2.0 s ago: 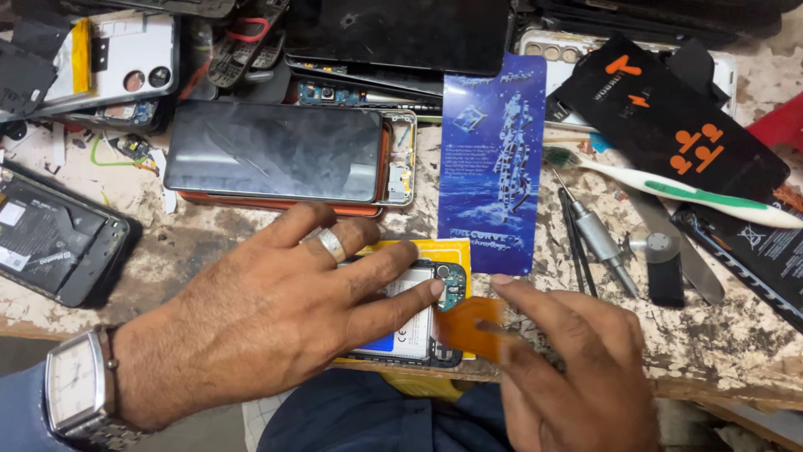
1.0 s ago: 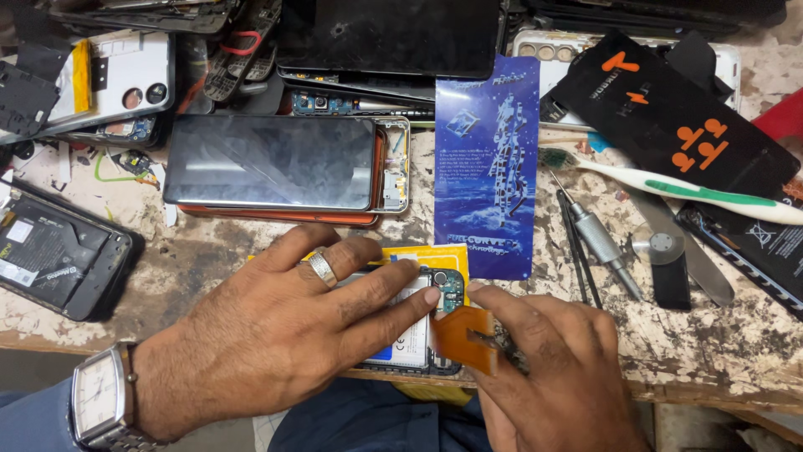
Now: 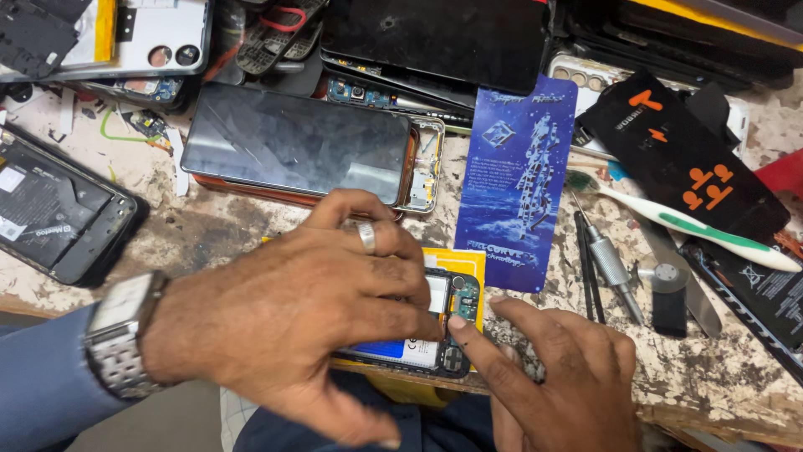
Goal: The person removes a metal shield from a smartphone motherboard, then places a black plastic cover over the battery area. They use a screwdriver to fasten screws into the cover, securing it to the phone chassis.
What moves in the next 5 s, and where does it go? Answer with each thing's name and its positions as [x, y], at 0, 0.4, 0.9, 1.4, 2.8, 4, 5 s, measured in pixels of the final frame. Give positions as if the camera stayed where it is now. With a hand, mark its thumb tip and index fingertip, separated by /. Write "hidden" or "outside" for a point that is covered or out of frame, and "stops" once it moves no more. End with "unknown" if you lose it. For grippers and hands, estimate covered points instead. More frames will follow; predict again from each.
left hand: [389, 447]/[441, 330] outside/[432, 298] [391, 451]/[373, 345] [388, 450]/[387, 342] [400, 433]/[437, 313] [410, 445]/[442, 306] [410, 433]/[445, 306]
right hand: [502, 375]/[456, 328] [508, 363]/[463, 328] [502, 380]/[475, 340] [501, 376]/[474, 330] [498, 370]/[471, 327] [483, 340]/[495, 318] [480, 338]/[496, 325]

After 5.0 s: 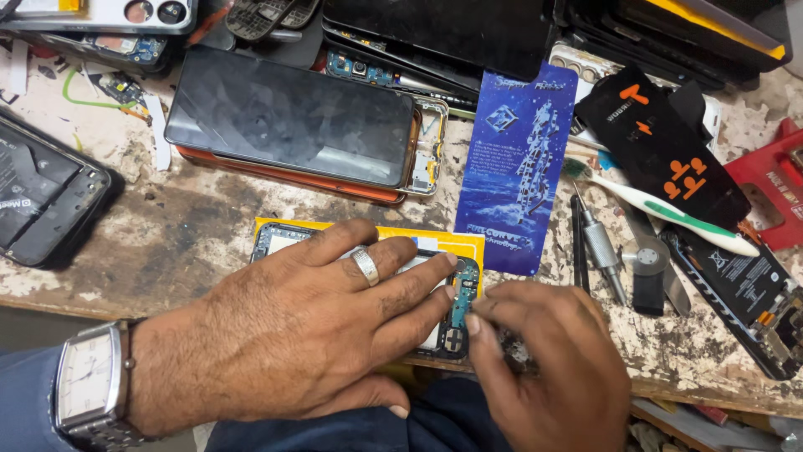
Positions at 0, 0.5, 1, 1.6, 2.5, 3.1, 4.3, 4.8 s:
black flex cable with orange ends: hidden hidden hidden hidden hidden [424, 306] [409, 304] [401, 307]
left hand: [406, 414]/[440, 289] [403, 413]/[437, 293] [397, 412]/[427, 295] [403, 409]/[433, 290] [410, 397]/[435, 292] [404, 368]/[418, 291] [379, 361]/[356, 256] [370, 371]/[361, 249]
right hand: [470, 321]/[486, 308] [463, 344]/[458, 311] [462, 345]/[460, 311] [459, 351]/[456, 313] [459, 340]/[466, 304] [464, 312]/[473, 295] [491, 314]/[496, 300] [477, 316]/[486, 298]

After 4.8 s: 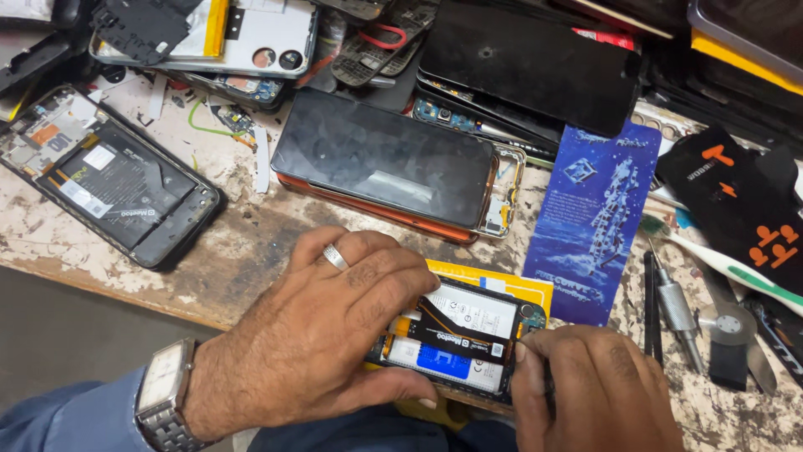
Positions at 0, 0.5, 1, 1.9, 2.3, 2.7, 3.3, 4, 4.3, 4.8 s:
black flex cable with orange ends: [453, 340] [474, 341] hidden hidden hidden hidden hidden hidden hidden hidden
left hand: [420, 402]/[424, 279] [482, 430]/[506, 285] [485, 371]/[510, 328] [477, 388]/[502, 339] [487, 389]/[500, 341] [476, 395]/[504, 342] [479, 392]/[500, 344] [487, 396]/[504, 343] [485, 392]/[508, 336] [480, 399]/[500, 339]
right hand: [527, 359]/[537, 342] [517, 353]/[528, 325] [539, 346]/[551, 334] [559, 368]/[552, 350] [551, 375]/[542, 342] [553, 380]/[538, 342] [551, 385]/[537, 340] [560, 389]/[541, 348] [560, 391]/[538, 346] [563, 387]/[548, 349]

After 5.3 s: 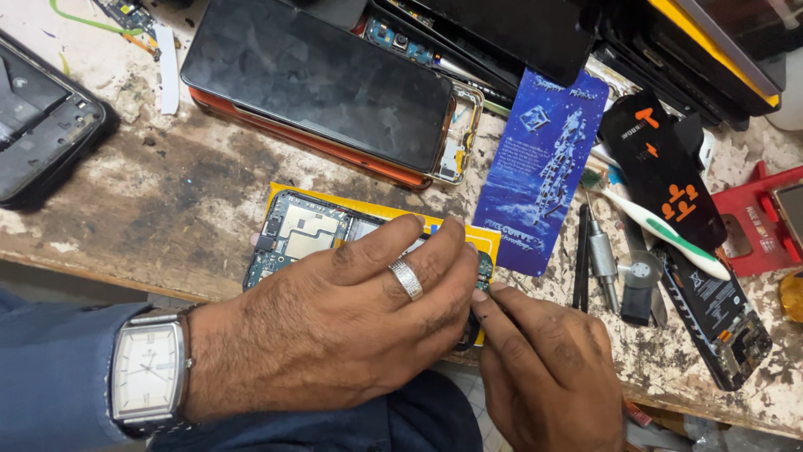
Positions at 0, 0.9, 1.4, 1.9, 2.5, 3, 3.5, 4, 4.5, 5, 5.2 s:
left hand: [421, 343]/[448, 285] [419, 343]/[440, 294] [417, 345]/[445, 289] [425, 354]/[449, 300] [432, 355]/[455, 303] [422, 341]/[447, 295] [409, 328]/[441, 276] [420, 336]/[444, 278] [414, 334]/[442, 284] [412, 334]/[444, 288] [420, 330]/[449, 281]
right hand: [493, 340]/[481, 298] [489, 344]/[477, 303] [492, 345]/[478, 300] [499, 349]/[485, 307] [500, 352]/[485, 307] [490, 343]/[471, 298] [477, 330]/[470, 292] [474, 333]/[463, 287] [475, 332]/[463, 289] [482, 329]/[475, 288] [480, 331]/[467, 289]

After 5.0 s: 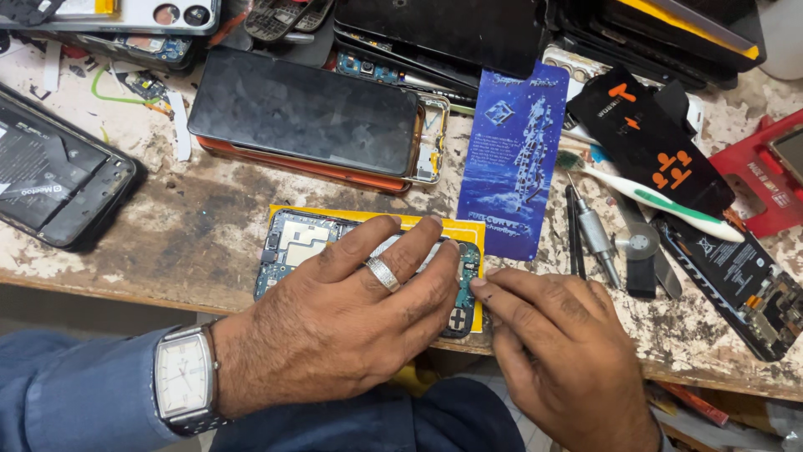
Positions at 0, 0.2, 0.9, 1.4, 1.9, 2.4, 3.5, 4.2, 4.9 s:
opened smartphone with exposed battery and boards: [366, 274] [366, 274] [366, 274] [366, 274] [366, 274] [385, 251] [446, 352] [443, 363] [445, 368]
black flex cable with orange ends: hidden hidden hidden hidden [402, 273] [394, 242] [461, 343] [471, 346] [474, 352]
left hand: [421, 331]/[447, 285] [427, 327]/[450, 277] [423, 329]/[444, 279] [430, 322]/[455, 251] [382, 314]/[403, 223] [422, 292]/[411, 173] [457, 290]/[460, 260] [468, 299]/[447, 289] [476, 304]/[449, 285]
right hand: [497, 324]/[481, 283] [495, 326]/[473, 285] [496, 328]/[469, 280] [491, 311]/[504, 280] [483, 320]/[505, 288] [478, 287]/[531, 222] [484, 293]/[508, 255] [498, 292]/[516, 256] [511, 290]/[528, 251]

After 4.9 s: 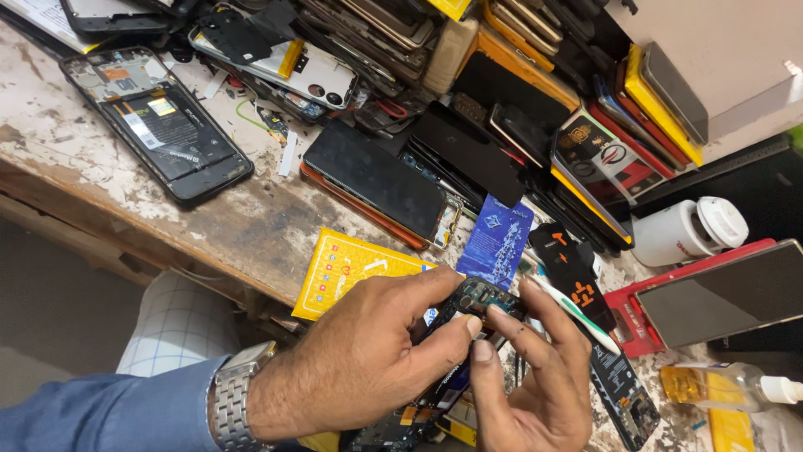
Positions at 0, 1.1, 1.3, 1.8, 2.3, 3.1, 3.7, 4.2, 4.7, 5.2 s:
opened smartphone with exposed battery and boards: [434, 373] [441, 376] [441, 379] [449, 381] [465, 377] [468, 378] [439, 382] [413, 388] [410, 383] [395, 395]
black flex cable with orange ends: [448, 377] [457, 389] [436, 418] hidden hidden hidden hidden [431, 402] [421, 394] [408, 395]
left hand: [469, 327]/[447, 316] [484, 348]/[478, 318] [481, 350]/[442, 337] [475, 361]/[459, 337] [494, 374]/[466, 342] [497, 376]/[467, 344] [479, 359]/[450, 337] [451, 339]/[426, 336] [440, 358]/[435, 339] [428, 363]/[445, 340]
right hand: [476, 343]/[497, 312] [504, 347]/[538, 313] [504, 343]/[533, 310] [509, 352]/[532, 316] [516, 358]/[549, 331] [516, 358]/[554, 329] [500, 352]/[532, 320] [480, 345]/[509, 307] [465, 337]/[488, 296] [451, 342]/[466, 272]

